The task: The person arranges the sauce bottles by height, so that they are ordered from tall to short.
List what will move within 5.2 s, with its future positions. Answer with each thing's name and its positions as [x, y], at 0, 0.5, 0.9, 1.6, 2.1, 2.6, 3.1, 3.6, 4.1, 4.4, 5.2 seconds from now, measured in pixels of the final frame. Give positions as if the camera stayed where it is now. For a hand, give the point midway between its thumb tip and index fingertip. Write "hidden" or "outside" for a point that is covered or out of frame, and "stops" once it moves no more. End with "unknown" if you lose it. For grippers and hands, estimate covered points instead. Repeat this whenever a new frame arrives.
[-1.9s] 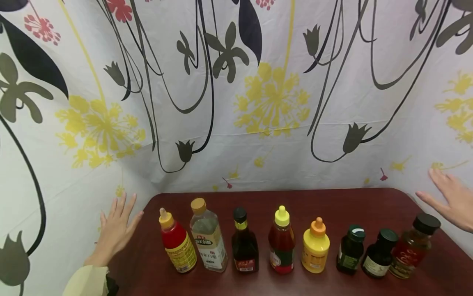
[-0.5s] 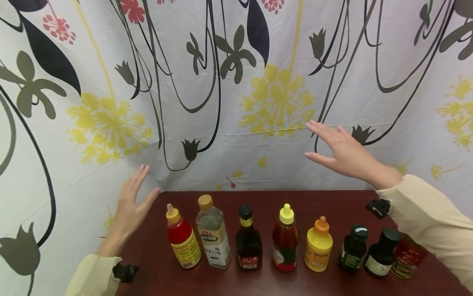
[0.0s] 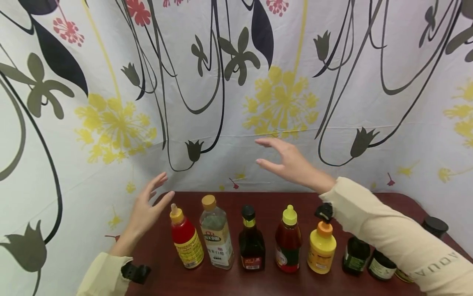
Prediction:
clear vinegar bottle with tan cap: [217, 234] [217, 234] [217, 234] [215, 234] [216, 233] [214, 212] [223, 195] [219, 193] stops
left hand: [174, 182] [180, 189] [187, 199] [188, 211] stops
right hand: [260, 151] [222, 169] [208, 190] [206, 208] [206, 208] [208, 185] [218, 171] [216, 171] [214, 170] [214, 169] [240, 136]

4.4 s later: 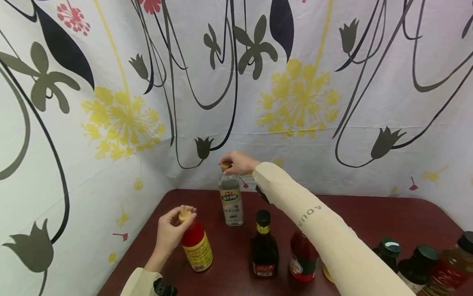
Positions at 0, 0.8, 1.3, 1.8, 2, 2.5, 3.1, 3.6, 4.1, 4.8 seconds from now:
clear vinegar bottle with tan cap: [231, 197] [245, 201] stops
red squeeze bottle with yellow label: [196, 242] [196, 242] [197, 244] [197, 245] [196, 243] [197, 244] [200, 230] [229, 217] [253, 210] [259, 205]
left hand: [198, 213] [196, 213] [198, 213] [199, 213] [196, 212] [198, 211] [202, 197] [237, 185] [262, 182] [269, 177]
right hand: [225, 169] [255, 136] [290, 166] [306, 218] [306, 228] stops

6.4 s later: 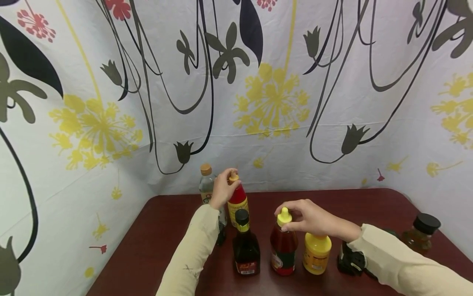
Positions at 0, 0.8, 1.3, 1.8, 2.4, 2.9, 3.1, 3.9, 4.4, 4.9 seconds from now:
dark red sauce bottle with yellow nozzle and green label: [284, 244] [284, 243] [274, 212] [263, 195] [257, 200] [256, 201] [256, 202] [252, 201] stops
right hand: [282, 223] [285, 222] [276, 187] [262, 172] [256, 179] [256, 178] [257, 176] [246, 165] [238, 216] [238, 221]

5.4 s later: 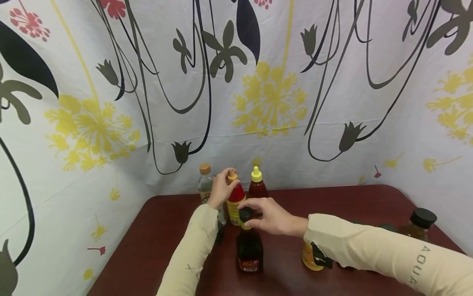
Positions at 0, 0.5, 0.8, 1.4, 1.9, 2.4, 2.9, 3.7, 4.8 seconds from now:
dark soy sauce bottle with black cap: [249, 245] [265, 223] [281, 203] [283, 197] [284, 199] stops
amber oil bottle with red label and black cap: [416, 229] [416, 229] [416, 229] [416, 229] [416, 229] [416, 229] [416, 229] [416, 229] [413, 242]
yellow mustard bottle with orange cap: [312, 254] [312, 254] [312, 254] [312, 254] [312, 254] [312, 254] [312, 254] [312, 254] [321, 245]
left hand: [243, 176] [242, 176] [243, 176] [242, 175] [242, 176] [243, 177] [243, 173] [254, 174] [331, 228]
right hand: [245, 217] [263, 192] [280, 175] [284, 169] [286, 173] [288, 172] [296, 167] [341, 153] [413, 215]

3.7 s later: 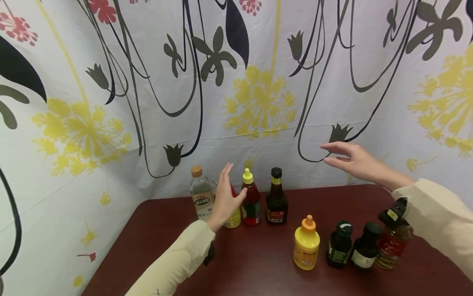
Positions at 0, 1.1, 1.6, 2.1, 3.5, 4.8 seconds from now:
amber oil bottle with red label and black cap: [393, 241] [392, 239] [393, 239] [393, 239] [331, 190] [302, 196]
left hand: [244, 176] [319, 227] stops
right hand: [327, 154] [395, 212] [395, 212] [396, 212] [328, 163] [301, 177]

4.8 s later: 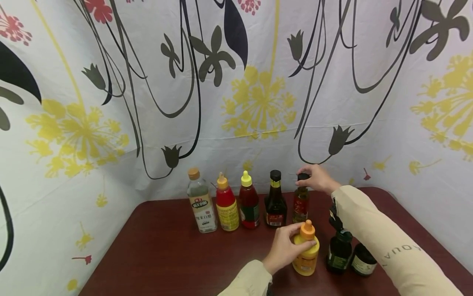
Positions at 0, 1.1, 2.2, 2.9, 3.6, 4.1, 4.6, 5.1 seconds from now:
yellow mustard bottle with orange cap: [305, 250] [305, 251] [305, 251] [306, 250] [308, 241] [316, 227] [323, 216] [324, 212]
left hand: [318, 232] [318, 233] [318, 232] [318, 232] [321, 221] [332, 212] [335, 201] [335, 198]
right hand: [300, 179] [318, 159] [372, 228] [374, 233] stops

